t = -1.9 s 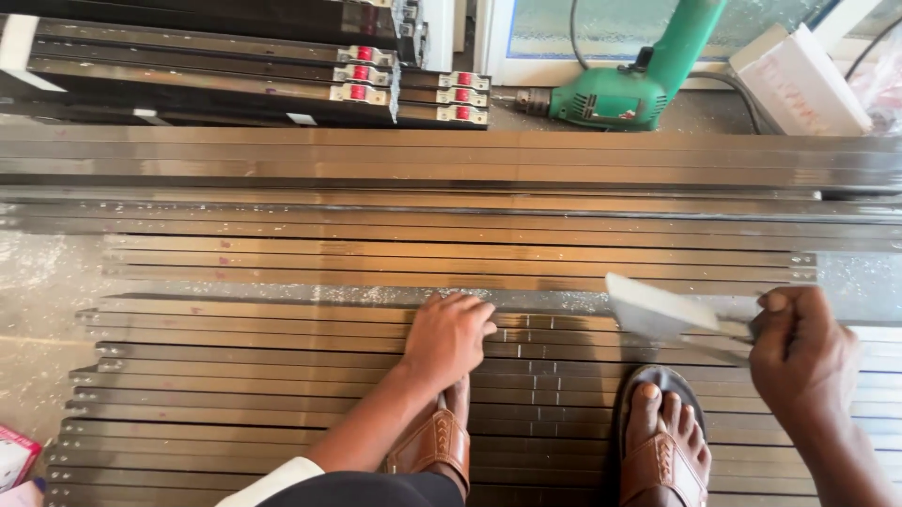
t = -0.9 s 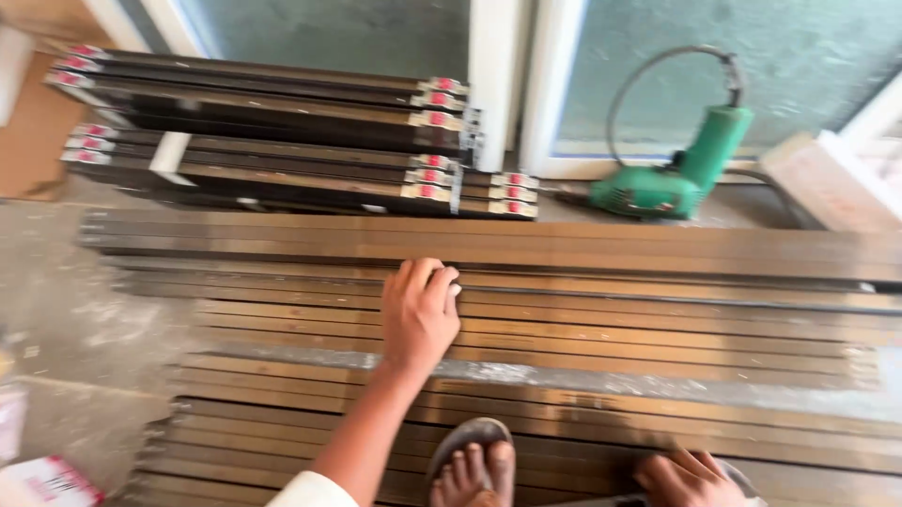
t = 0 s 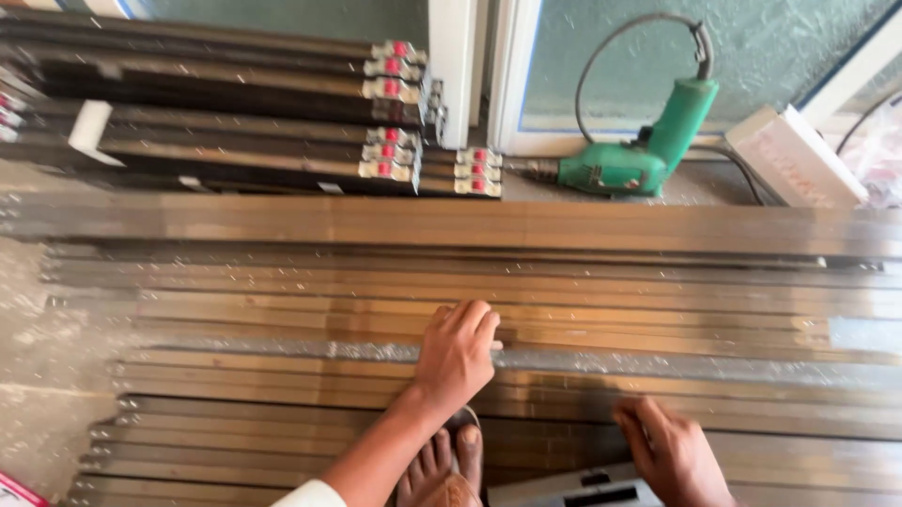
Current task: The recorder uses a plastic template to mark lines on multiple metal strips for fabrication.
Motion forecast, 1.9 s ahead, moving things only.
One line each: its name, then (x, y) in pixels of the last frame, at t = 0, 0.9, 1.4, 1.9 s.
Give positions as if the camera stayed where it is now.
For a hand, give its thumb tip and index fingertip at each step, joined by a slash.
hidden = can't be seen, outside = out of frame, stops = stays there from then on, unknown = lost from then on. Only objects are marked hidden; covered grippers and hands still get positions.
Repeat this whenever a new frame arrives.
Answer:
white plastic template with cutouts: (592, 491) (604, 342) (567, 331) (573, 329)
long bronze metal strip: (500, 321) (535, 340) (530, 326) (540, 325)
left hand: (493, 331)/(491, 322) (519, 325)/(516, 311) (535, 349)/(529, 313) (518, 332)/(516, 305)
right hand: (619, 419)/(623, 415) (619, 312)/(628, 315) (607, 319)/(610, 318) (646, 358)/(644, 354)

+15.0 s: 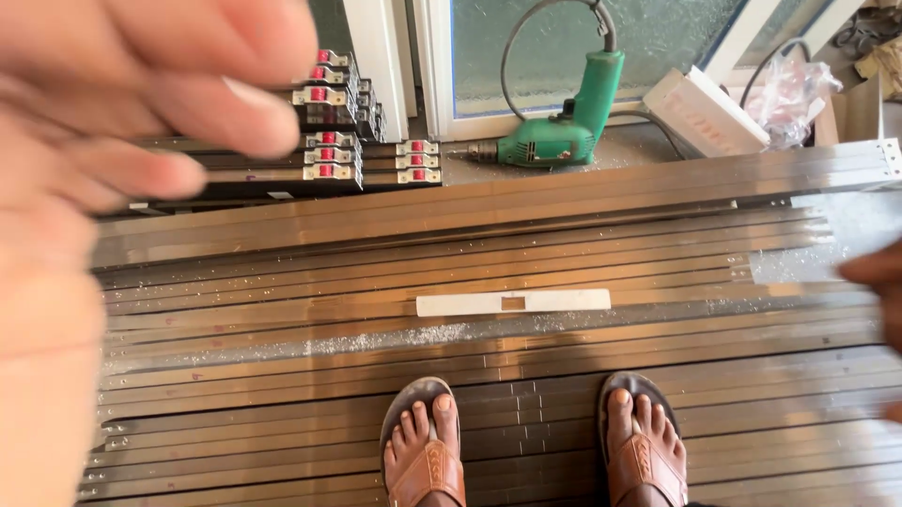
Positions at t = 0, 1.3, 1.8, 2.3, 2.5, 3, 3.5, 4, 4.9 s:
white plastic template with cutouts: (513, 303) (513, 303) (513, 303) (513, 303) (521, 262) (531, 268) (540, 269) (547, 264) (548, 269)
long bronze metal strip: (493, 306) (493, 306) (493, 306) (493, 306) (493, 306) (504, 270) stops
left hand: (356, 338)/(328, 215) (471, 454)/(496, 482) (441, 471)/(465, 484) (465, 299)/(451, 256) (475, 290)/(467, 254) (481, 288)/(475, 264) (485, 280)/(487, 262) (488, 272)/(515, 254) (490, 281)/(517, 257)
right hand: (844, 386)/(822, 331) (650, 501)/outside outside (575, 400)/(547, 401) (581, 381)/(555, 377) (568, 315)/(565, 316) (554, 280)/(549, 278) (562, 284)/(555, 273) (561, 280)/(561, 285)

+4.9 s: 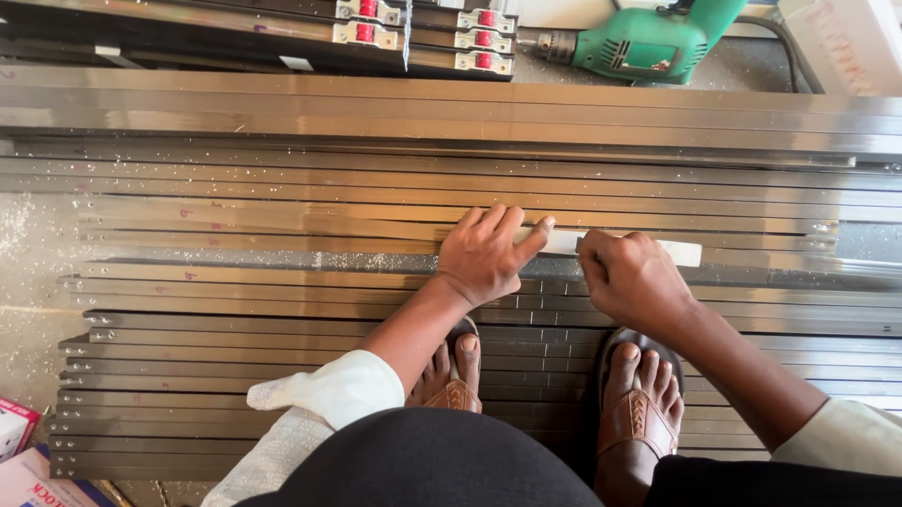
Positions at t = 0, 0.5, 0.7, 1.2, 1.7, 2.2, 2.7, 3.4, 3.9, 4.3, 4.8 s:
white plastic template with cutouts: (586, 245) (590, 245) (599, 243) (629, 227) (628, 221) (633, 209) (626, 216) (624, 220) (629, 222) (624, 222) (617, 217)
long bronze metal strip: (538, 241) (542, 242) (546, 238) (568, 225) (565, 216) (571, 211) (564, 227) (558, 232) (565, 232) (561, 233) (556, 229)
left hand: (512, 242)/(547, 222) (513, 246)/(550, 221) (517, 239)/(553, 217) (574, 227)/(586, 201) (574, 216)/(587, 198) (563, 215)/(585, 191) (553, 227)/(566, 212) (554, 231)/(566, 221) (554, 234)/(569, 219) (557, 230)/(569, 222) (546, 229)/(561, 218)
right hand: (591, 253)/(590, 259) (599, 249)/(597, 252) (635, 243)/(634, 247) (657, 225)/(658, 233) (645, 232)/(654, 241) (664, 231)/(663, 233) (633, 256)/(624, 250) (602, 224)/(605, 222) (606, 241)/(604, 239) (599, 228)/(607, 232) (657, 213)/(657, 222)

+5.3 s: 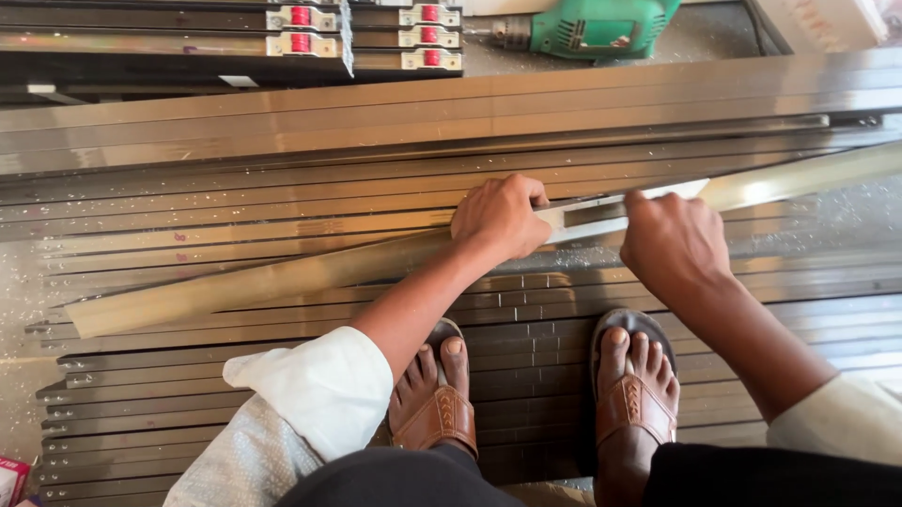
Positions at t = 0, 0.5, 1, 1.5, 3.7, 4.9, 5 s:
white plastic template with cutouts: (598, 214) (594, 223) (590, 217) (599, 218) (608, 309) (626, 316) (626, 314)
long bronze metal strip: (536, 234) (536, 238) (534, 236) (538, 236) (467, 251) (497, 252) (497, 252)
left hand: (528, 237)/(540, 221) (530, 237)/(544, 215) (527, 235)/(537, 215) (526, 239)/(536, 214) (424, 243)/(431, 226) (433, 214)/(426, 215) (424, 220)/(425, 211)
right hand: (637, 223)/(641, 223) (613, 228)/(620, 238) (593, 225)/(593, 229) (633, 179)/(640, 175) (626, 266)/(618, 265) (673, 276)/(679, 279) (671, 273)/(677, 277)

